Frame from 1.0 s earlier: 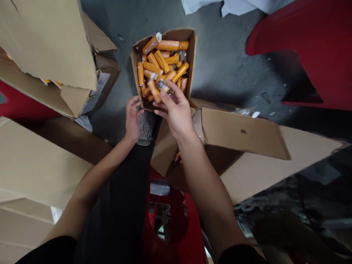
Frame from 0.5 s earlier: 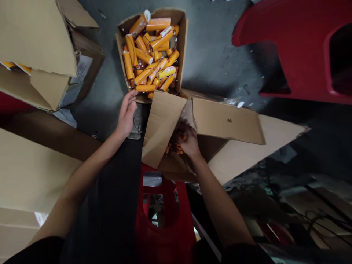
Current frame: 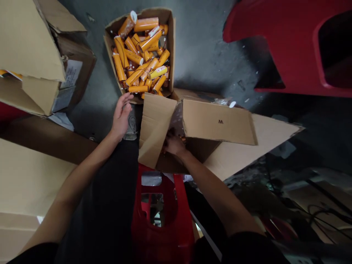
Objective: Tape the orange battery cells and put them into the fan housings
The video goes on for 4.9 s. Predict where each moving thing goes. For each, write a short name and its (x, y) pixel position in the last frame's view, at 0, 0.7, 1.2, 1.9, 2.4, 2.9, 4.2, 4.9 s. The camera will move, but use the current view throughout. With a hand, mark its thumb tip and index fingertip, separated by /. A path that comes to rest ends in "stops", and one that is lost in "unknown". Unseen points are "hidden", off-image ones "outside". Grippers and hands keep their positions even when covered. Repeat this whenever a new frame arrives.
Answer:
bunch of orange and yellow battery cells: hidden (173, 142) (172, 143) (143, 71) (143, 72) (143, 72) (143, 72) hidden
bunch of orange battery cells: hidden hidden hidden hidden hidden hidden (174, 153) (141, 64)
left hand: (128, 105)/(130, 94) (128, 107)/(132, 100) (130, 107)/(134, 101) (129, 108)/(136, 104) (130, 109)/(135, 104) (132, 108)/(137, 103) (135, 111)/(139, 108) (107, 74)/(103, 56)
right hand: (161, 148)/(160, 139) (165, 143)/(165, 137) (163, 145)/(162, 137) (129, 71)/(142, 50) (177, 134)/(177, 131) (168, 156)/(169, 142) (169, 153)/(168, 147) (128, 67)/(134, 47)

